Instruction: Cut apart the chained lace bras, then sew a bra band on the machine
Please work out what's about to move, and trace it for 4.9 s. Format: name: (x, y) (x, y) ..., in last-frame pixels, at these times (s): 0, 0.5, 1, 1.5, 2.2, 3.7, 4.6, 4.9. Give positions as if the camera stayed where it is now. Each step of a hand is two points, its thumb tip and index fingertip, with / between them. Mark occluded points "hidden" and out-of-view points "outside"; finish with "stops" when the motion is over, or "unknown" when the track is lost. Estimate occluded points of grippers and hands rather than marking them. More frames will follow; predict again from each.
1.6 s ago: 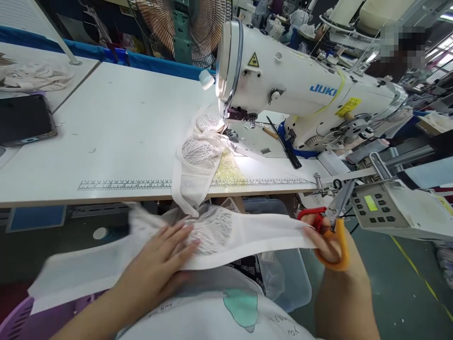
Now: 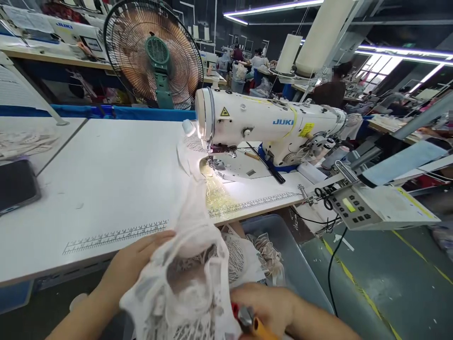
scissors with orange and red handles: (248, 320) (202, 256) (170, 290) (179, 274) (182, 251) (230, 287) (240, 271) (231, 272)
white lace bra: (188, 288) (165, 282) (161, 299) (166, 320) (196, 288) (192, 297) (208, 283) (218, 287)
right hand: outside/(242, 335) (204, 278)/(208, 263) outside/(181, 338) (195, 277)/(198, 271) (199, 261)/(207, 251) (227, 321)/(243, 296) (222, 289)/(243, 273) (224, 285)/(240, 276)

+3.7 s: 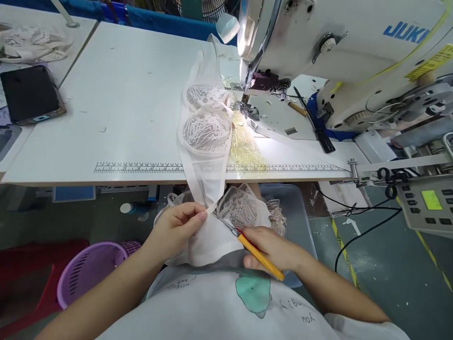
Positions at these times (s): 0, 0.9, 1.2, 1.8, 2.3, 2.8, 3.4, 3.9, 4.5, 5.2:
scissors with orange and red handles: (243, 239) (258, 230) (248, 228) (275, 219) (236, 231) (242, 237) (271, 212) (280, 222) (272, 212) (222, 254)
white lace bra: (207, 241) (223, 233) (231, 241) (226, 228) (211, 235) (209, 233) (243, 242) (241, 237) (242, 235) (193, 259)
left hand: (207, 214)/(207, 223) (220, 223)/(224, 220) (231, 234)/(233, 230) (212, 228)/(208, 233) (194, 229)/(199, 230) (183, 225)/(185, 230) (243, 218)/(253, 194) (244, 219)/(239, 239) (239, 217)/(233, 236) unknown
right hand: (237, 267)/(254, 249) (238, 241)/(260, 232) (239, 237)/(257, 235) (264, 222)/(272, 227) (236, 239)/(239, 238) (240, 246)/(247, 245) (246, 227)/(249, 212) (252, 221)/(259, 217) (248, 221)/(251, 212) (230, 259)/(232, 252)

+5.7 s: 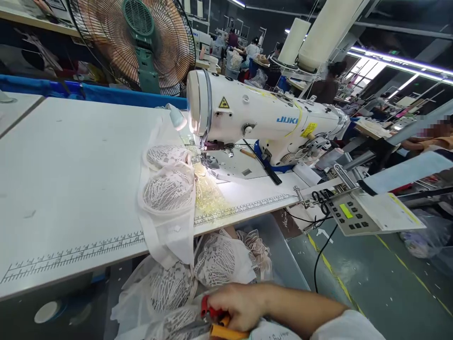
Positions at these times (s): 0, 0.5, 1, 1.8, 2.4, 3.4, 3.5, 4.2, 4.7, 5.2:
scissors with orange and red handles: (209, 323) (211, 295) (217, 286) (227, 302) (233, 303) outside outside (236, 331) (244, 310) (242, 310)
white lace bra: (170, 326) (174, 324) (185, 298) (176, 326) outside (211, 322) (211, 322) (192, 334) outside (210, 321)
right hand: outside/(218, 326) (196, 318)/(212, 299) (215, 287)/(208, 285) (213, 311)/(215, 306) (216, 316)/(223, 313) (217, 324)/(220, 327) (217, 325)/(221, 328) (221, 317)/(229, 324) (225, 329)/(234, 321) (227, 328)/(237, 313)

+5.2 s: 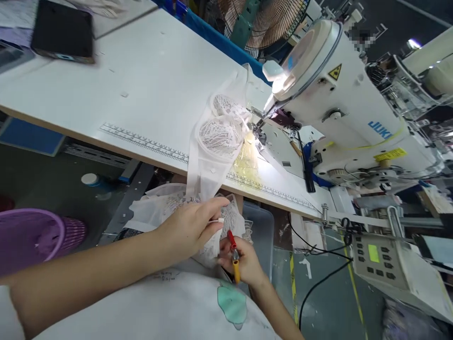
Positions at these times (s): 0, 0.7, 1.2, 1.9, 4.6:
scissors with orange and red handles: (234, 256) (258, 235) (245, 234) (230, 242) (253, 242)
white lace bra: (211, 244) (227, 245) (220, 245) (204, 242) (183, 224)
left hand: (215, 220)/(226, 208) (231, 231)/(230, 226) (228, 226)/(213, 237) (221, 219)/(209, 227) (155, 186)/(150, 181)
right hand: (218, 259)/(228, 256) (234, 231)/(244, 234) (240, 248)/(231, 242) (223, 261)/(227, 256) (243, 242)/(251, 246)

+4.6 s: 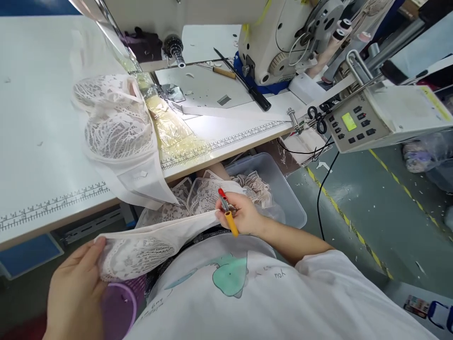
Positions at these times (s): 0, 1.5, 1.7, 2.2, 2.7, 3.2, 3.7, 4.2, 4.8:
scissors with orange and red handles: (227, 210) (220, 213) (218, 215) (217, 214) (218, 213) (218, 213) (220, 213) (215, 218) (265, 191)
white lace bra: (152, 247) (195, 229) (193, 230) (192, 230) (194, 229) (194, 230) (195, 228) (195, 228) (119, 258)
left hand: (106, 236)/(101, 236) (188, 215)/(193, 222) (186, 215)/(190, 222) (183, 215)/(190, 220) (185, 215)/(190, 221) (184, 216)/(190, 220) (184, 216)/(190, 221) (199, 221)/(195, 200) (78, 284)/(69, 256)
right hand: (217, 218)/(227, 214) (210, 238)/(226, 214) (209, 240)/(226, 217) (207, 237)/(225, 217) (207, 230)/(230, 217) (209, 236)/(225, 216) (208, 229)/(232, 214) (203, 229)/(223, 220) (241, 215)/(251, 214)

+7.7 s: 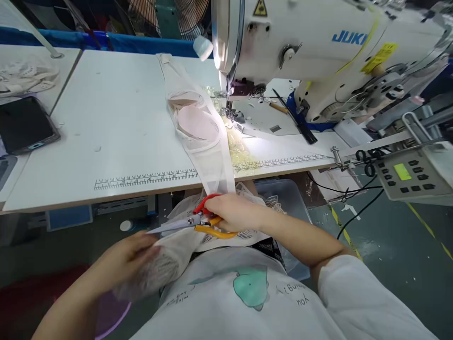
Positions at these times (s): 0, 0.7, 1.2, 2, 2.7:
scissors with orange and red handles: (198, 221) (200, 218) (200, 206) (201, 198) (236, 218)
white lace bra: (164, 260) (204, 248) (203, 242) stops
right hand: (218, 226)/(214, 226) (213, 229)/(222, 218) (216, 219)/(222, 209) (216, 215)/(220, 208) (222, 248)/(236, 223)

